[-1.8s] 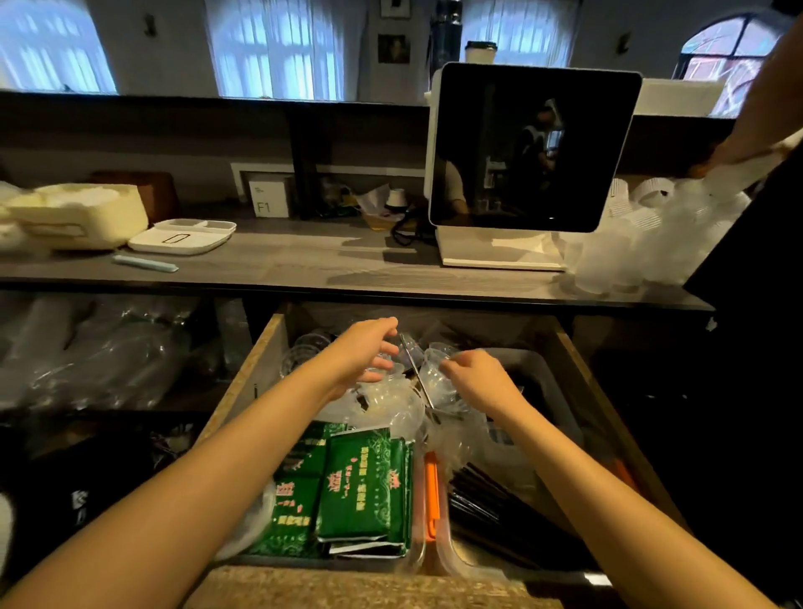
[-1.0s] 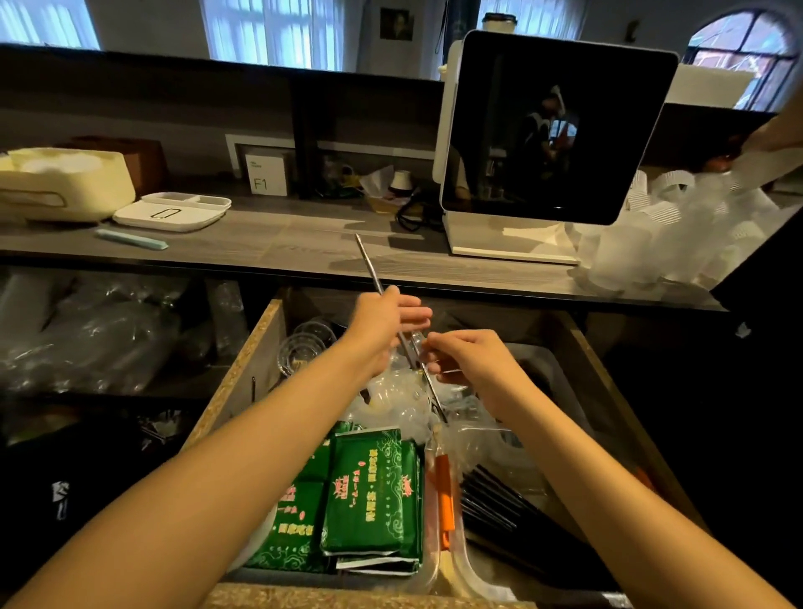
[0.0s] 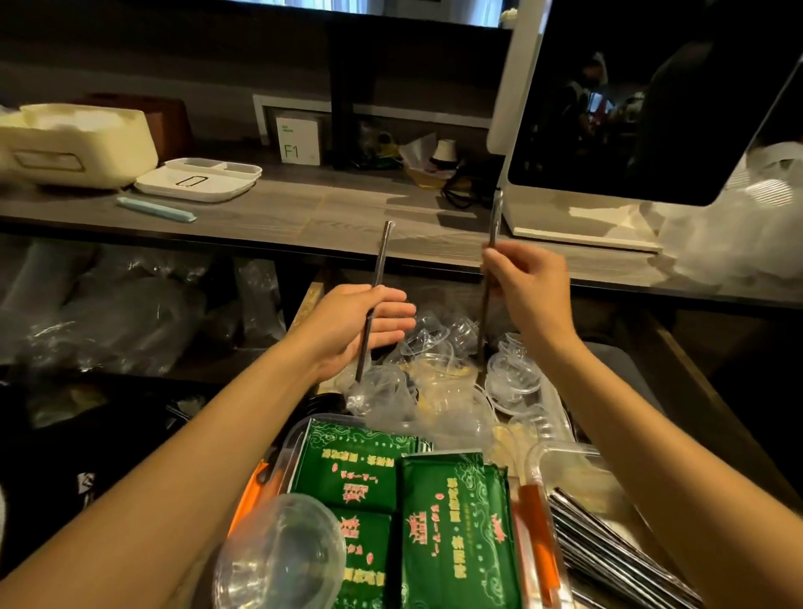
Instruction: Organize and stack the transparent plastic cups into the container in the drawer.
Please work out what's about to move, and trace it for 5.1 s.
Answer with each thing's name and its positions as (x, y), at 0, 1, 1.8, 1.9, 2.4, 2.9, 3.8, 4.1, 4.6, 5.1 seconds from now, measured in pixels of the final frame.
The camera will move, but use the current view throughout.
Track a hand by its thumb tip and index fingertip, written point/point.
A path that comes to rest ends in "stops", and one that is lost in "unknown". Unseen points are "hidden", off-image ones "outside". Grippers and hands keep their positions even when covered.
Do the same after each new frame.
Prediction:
wrapped black straw: (374, 299) (412, 338) (632, 400) (634, 420) hidden hidden hidden hidden hidden hidden
wrapped black straw: (489, 270) (450, 428) outside (794, 509) hidden hidden hidden hidden hidden hidden
metal fork: hidden hidden hidden hidden hidden hidden (304, 347) (314, 289) (233, 312) (236, 319)
left hand: (386, 290)/(407, 299) (435, 249)/(450, 293) (613, 355)/(669, 386) (609, 382)/(628, 378) (633, 448)/(653, 456) (477, 337)/(526, 335) (288, 314)/(313, 313) (297, 311)/(303, 343) (229, 314)/(257, 330) (233, 321)/(262, 333)
right hand: (486, 251)/(478, 248) (536, 250)/(515, 226) (687, 457)/(656, 492) (716, 472)/(691, 505) (725, 539)/(698, 525) (528, 407)/(504, 404) (340, 278)/(329, 302) (344, 236)/(327, 257) (323, 335)/(324, 368) (301, 373)/(305, 385)

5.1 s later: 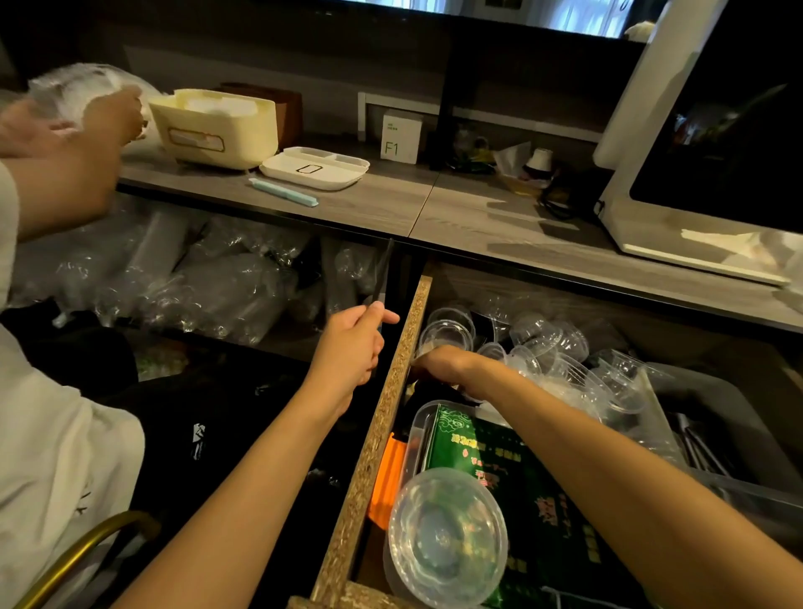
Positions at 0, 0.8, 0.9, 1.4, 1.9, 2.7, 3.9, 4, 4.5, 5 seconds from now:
metal fork: (378, 301) (401, 306) (418, 298) (465, 254) (454, 285) (450, 313) (437, 288) (436, 287) (463, 297) (460, 306)
metal table knife: hidden (456, 332) (464, 328) (460, 254) (455, 282) (451, 315) (439, 294) (439, 294) (464, 306) (462, 310)
metal table knife: hidden hidden hidden hidden hidden hidden hidden hidden (500, 324) (530, 310)
left hand: (377, 302)/(397, 318) (407, 304)/(424, 305) (419, 291)/(440, 294) (472, 248)/(485, 235) (473, 275)/(461, 298) (462, 298)/(478, 323) (449, 274)/(471, 291) (448, 274)/(472, 290) (482, 286)/(504, 308) (471, 286)/(494, 287)
right hand: (409, 360)/(409, 373) (452, 325)/(444, 336) (453, 318)/(441, 332) (529, 277)/(483, 284) (531, 313)/(520, 305) (533, 363)/(518, 353) (459, 407)/(456, 394) (460, 401)/(459, 389) (510, 331)/(504, 327) (505, 308)/(493, 320)

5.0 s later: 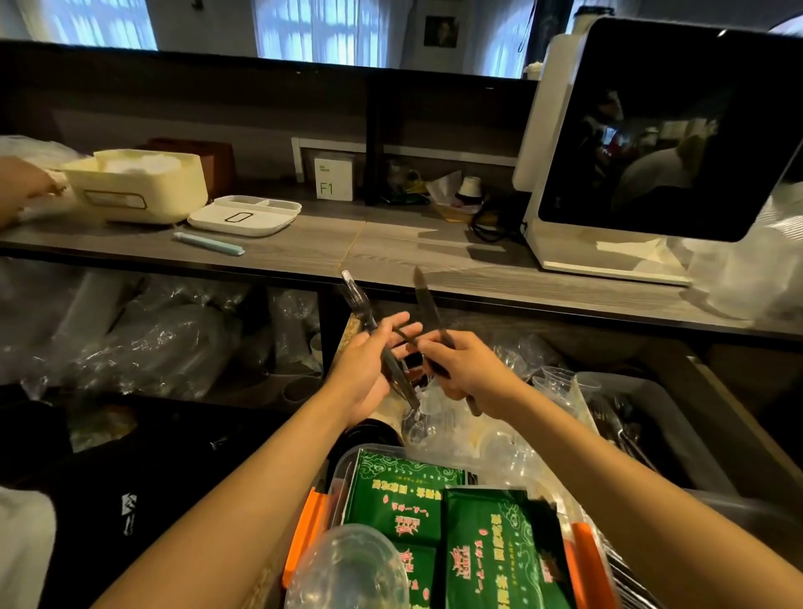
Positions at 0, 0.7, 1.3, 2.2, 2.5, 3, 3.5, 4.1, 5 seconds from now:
metal fork: (380, 342) (396, 324) (562, 299) (744, 402) (680, 384) hidden hidden hidden hidden
metal table knife: (383, 345) (399, 328) (565, 303) (741, 407) (680, 389) hidden hidden hidden hidden
metal table knife: (444, 339) (415, 340) (572, 305) (741, 410) (681, 392) hidden hidden hidden hidden
stack of clear plastic cups: hidden hidden hidden hidden hidden (573, 390) (609, 348) (580, 365) (571, 408)
left hand: (388, 321)/(411, 320) (402, 304)/(428, 293) (579, 277)/(601, 287) (671, 391)/(704, 443) (595, 359)/(624, 375) (539, 337)/(552, 356) (563, 340)/(564, 355) (583, 371)/(583, 321) (620, 387)/(588, 357)
right hand: (420, 340)/(411, 353) (430, 332)/(417, 328) (650, 323)/(598, 320) (728, 338)/(737, 346) (662, 348)/(656, 356) (581, 379)/(578, 355) (622, 352)/(611, 351) (626, 380)/(596, 385) (614, 419)/(558, 414)

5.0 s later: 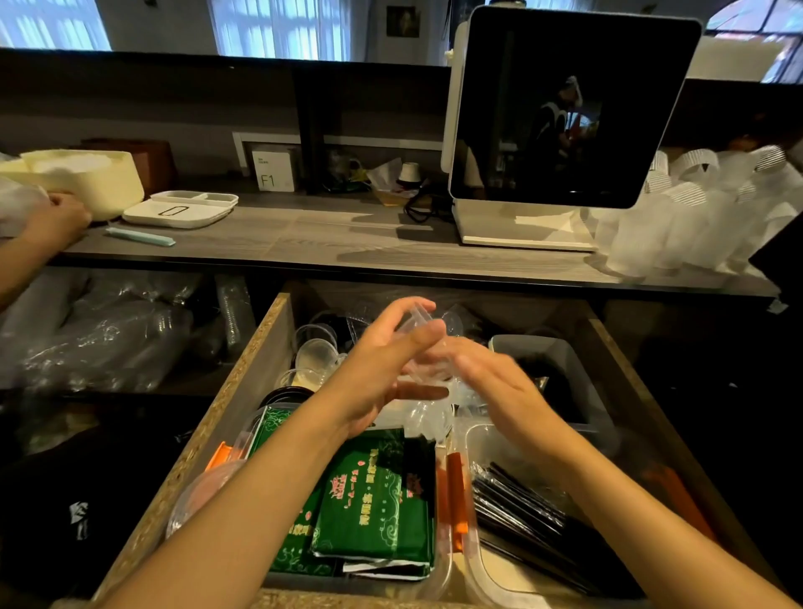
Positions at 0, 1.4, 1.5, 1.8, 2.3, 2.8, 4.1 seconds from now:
stack of clear plastic cups: (420, 345) (401, 328) (400, 333) (400, 336) (414, 351) (379, 333) (387, 345)
left hand: (447, 321)/(442, 304) (432, 330)/(413, 285) (430, 336)/(419, 293) (427, 348)/(426, 302) (441, 335)/(432, 295) (397, 298)/(388, 285) (408, 326)/(404, 320)
right hand: (451, 351)/(415, 353) (431, 348)/(410, 332) (428, 348)/(406, 340) (447, 334)/(429, 344) (437, 338)/(404, 320) (434, 317)/(431, 289) (437, 334)/(428, 335)

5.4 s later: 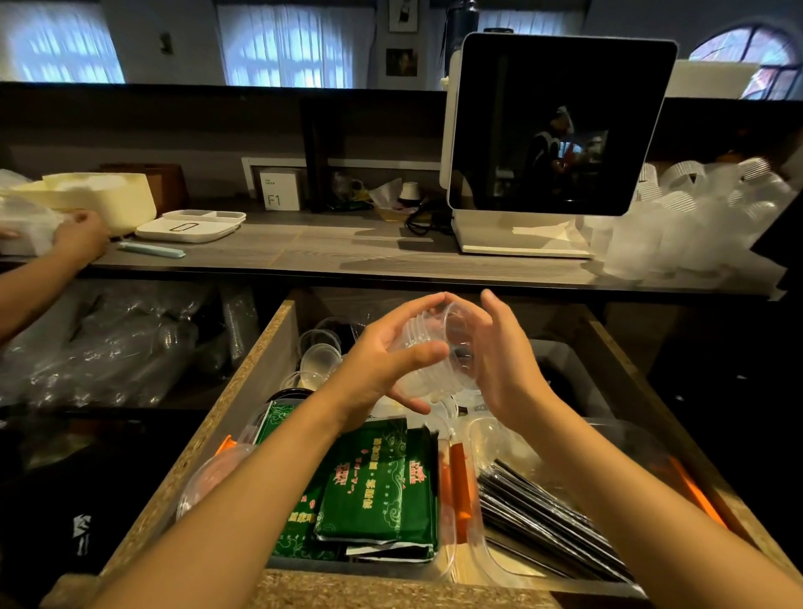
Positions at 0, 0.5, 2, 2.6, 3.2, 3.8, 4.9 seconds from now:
stack of clear plastic cups: (429, 349) (437, 362) (411, 345) (418, 350) (369, 318) (381, 334) (406, 346)
left hand: (445, 345)/(446, 294) (481, 378)/(457, 309) (433, 339)/(424, 309) (438, 326)/(432, 296) (374, 283)/(372, 267) (386, 292)/(385, 280) (414, 306)/(426, 304)
right hand: (473, 297)/(437, 294) (441, 330)/(430, 317) (459, 322)/(449, 302) (431, 305)/(403, 303) (442, 369)/(442, 368) (442, 386)/(452, 391) (426, 320)/(400, 329)

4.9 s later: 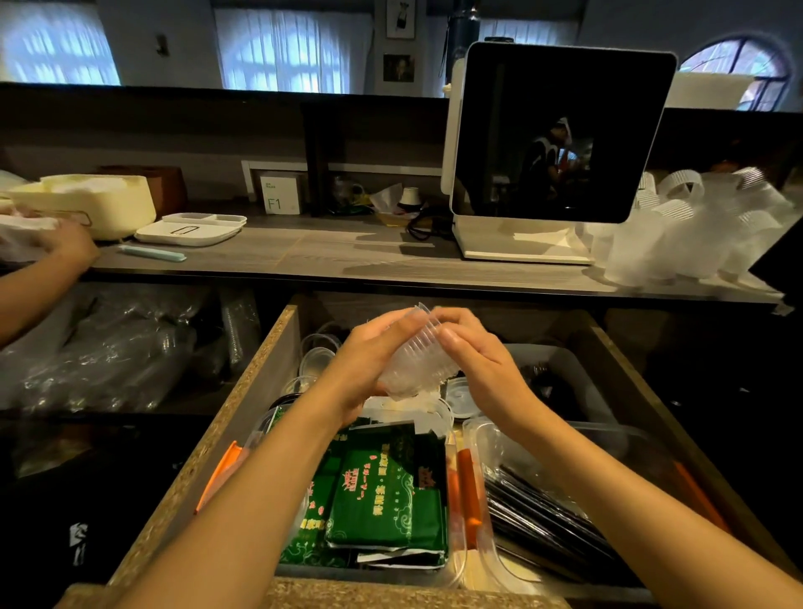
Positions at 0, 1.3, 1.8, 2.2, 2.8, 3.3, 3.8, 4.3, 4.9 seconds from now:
stack of clear plastic cups: (415, 353) (328, 300) (298, 332) (323, 336) (337, 338) (341, 339) (339, 337) (326, 320) (345, 329)
small clear plastic cup: hidden hidden (369, 377) (398, 289) (376, 331) hidden hidden hidden hidden
left hand: (424, 313)/(434, 310) (324, 245)/(334, 247) (309, 293)/(307, 280) (341, 334)/(339, 288) (362, 357)/(356, 289) (359, 355)/(355, 291) (350, 327)/(344, 261) (312, 302)/(331, 280) (327, 312)/(344, 270)
right hand: (436, 326)/(410, 335) (383, 253)/(353, 268) (385, 365)/(386, 354) (398, 291)/(395, 272) (364, 331)/(350, 316) (361, 284)/(350, 281) (358, 286)/(346, 261) (370, 283)/(354, 279) (377, 284)/(338, 305)

